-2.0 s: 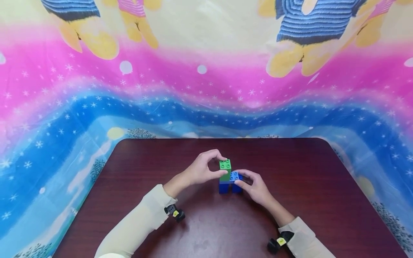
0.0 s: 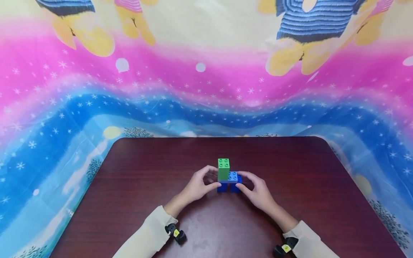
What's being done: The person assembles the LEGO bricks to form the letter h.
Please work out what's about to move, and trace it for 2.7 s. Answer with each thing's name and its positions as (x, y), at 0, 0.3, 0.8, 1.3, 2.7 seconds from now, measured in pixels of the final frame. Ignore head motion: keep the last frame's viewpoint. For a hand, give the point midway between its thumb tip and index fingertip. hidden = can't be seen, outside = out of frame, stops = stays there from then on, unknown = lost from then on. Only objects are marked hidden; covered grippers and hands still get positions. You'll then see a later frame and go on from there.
green square LEGO brick: (223, 166) (224, 165) (222, 152) (221, 147) (219, 152)
blue and green LEGO arch assembly: (228, 181) (228, 180) (227, 175) stops
left hand: (222, 179) (223, 178) (222, 170) (221, 167) (220, 172)
right hand: (238, 179) (238, 178) (238, 172) stops

